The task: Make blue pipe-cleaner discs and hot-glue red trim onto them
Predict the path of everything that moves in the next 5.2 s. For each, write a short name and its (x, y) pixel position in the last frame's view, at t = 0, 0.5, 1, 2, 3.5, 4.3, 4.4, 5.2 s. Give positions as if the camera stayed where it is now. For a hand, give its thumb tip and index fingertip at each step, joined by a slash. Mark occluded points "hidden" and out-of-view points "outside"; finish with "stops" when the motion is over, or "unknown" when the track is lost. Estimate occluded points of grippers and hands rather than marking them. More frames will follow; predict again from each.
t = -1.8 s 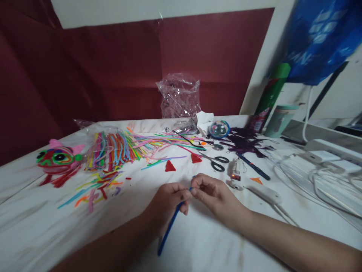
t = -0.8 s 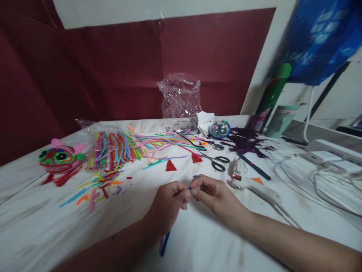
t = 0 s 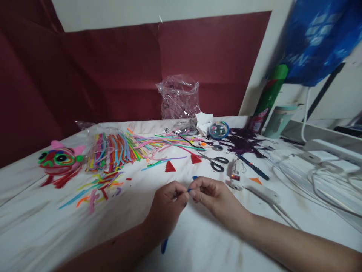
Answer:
blue pipe cleaner: (189, 190) (191, 195) (190, 190) (189, 191) (189, 189) (192, 197) (191, 201) (190, 191)
right hand: (189, 191)/(192, 195) (196, 195)/(194, 200) (189, 191)/(192, 195) (193, 190)/(193, 197) (190, 190)/(189, 192) (197, 196)/(193, 203) (197, 198)/(194, 207) (191, 190)/(193, 197)

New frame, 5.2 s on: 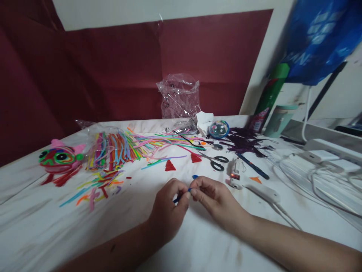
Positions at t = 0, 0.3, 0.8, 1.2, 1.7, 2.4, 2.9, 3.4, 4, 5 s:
blue pipe cleaner: (189, 190) (190, 194) (188, 186) (190, 188) (190, 195) (189, 188) (191, 195) (188, 189) (190, 198) (190, 196)
right hand: (190, 189)/(192, 195) (195, 193)/(192, 200) (189, 191)/(188, 192) (191, 188)/(194, 194) (196, 193)/(193, 201) (189, 190)/(192, 194) (196, 195)/(193, 202) (191, 191)/(191, 197) (194, 195)/(192, 202) (194, 195)/(192, 201)

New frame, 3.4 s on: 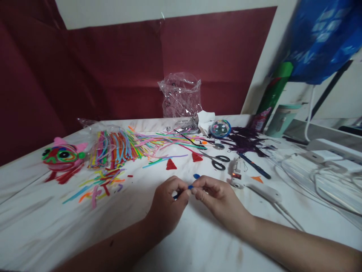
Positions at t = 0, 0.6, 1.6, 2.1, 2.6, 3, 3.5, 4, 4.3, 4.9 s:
blue pipe cleaner: (190, 187) (191, 197) (192, 194) (192, 186) (192, 195) (191, 187) (193, 196) (191, 187) (192, 191) (191, 187)

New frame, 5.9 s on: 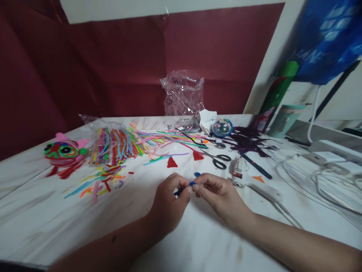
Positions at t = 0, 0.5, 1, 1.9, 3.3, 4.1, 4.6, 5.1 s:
blue pipe cleaner: (192, 184) (194, 193) (192, 183) (191, 183) (195, 182) (189, 180) (193, 188) (193, 183)
right hand: (193, 187)/(193, 190) (198, 191)/(195, 198) (193, 185)/(195, 190) (192, 186)/(192, 187) (195, 180)/(196, 186) (193, 185)/(191, 183) (199, 189)/(197, 195) (192, 185)/(195, 191)

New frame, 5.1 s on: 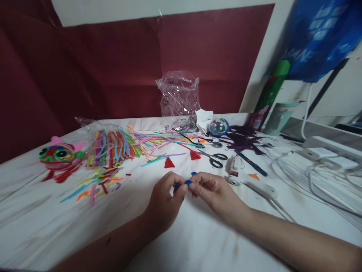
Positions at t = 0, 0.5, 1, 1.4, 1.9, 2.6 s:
blue pipe cleaner: (188, 183) (188, 185) (191, 180) (188, 185) (191, 194) (186, 184)
left hand: (183, 186)/(183, 192) (184, 189)/(184, 193) (186, 185)/(187, 190) (186, 186)/(185, 193) (189, 194)/(185, 200) (184, 184)/(182, 188)
right hand: (187, 184)/(190, 191) (188, 185)/(191, 193) (192, 179)/(195, 187) (190, 186)/(193, 195) (194, 187)/(185, 188) (196, 175)/(191, 171)

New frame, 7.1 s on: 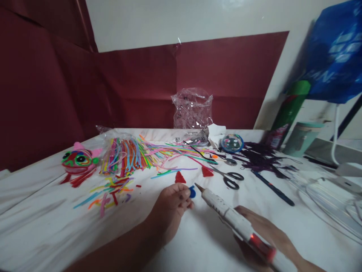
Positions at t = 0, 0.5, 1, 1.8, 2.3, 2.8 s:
blue pipe cleaner: (192, 192) (192, 193) (191, 190) (199, 202) (202, 209) (200, 205)
white hot glue gun: hidden (237, 231) (266, 183) (271, 208) (276, 215) (276, 215)
left hand: (191, 191)/(188, 195) (191, 192)/(188, 198) (191, 189)/(186, 195) (197, 200)/(194, 206) (199, 208)/(196, 214) (198, 201)/(195, 208)

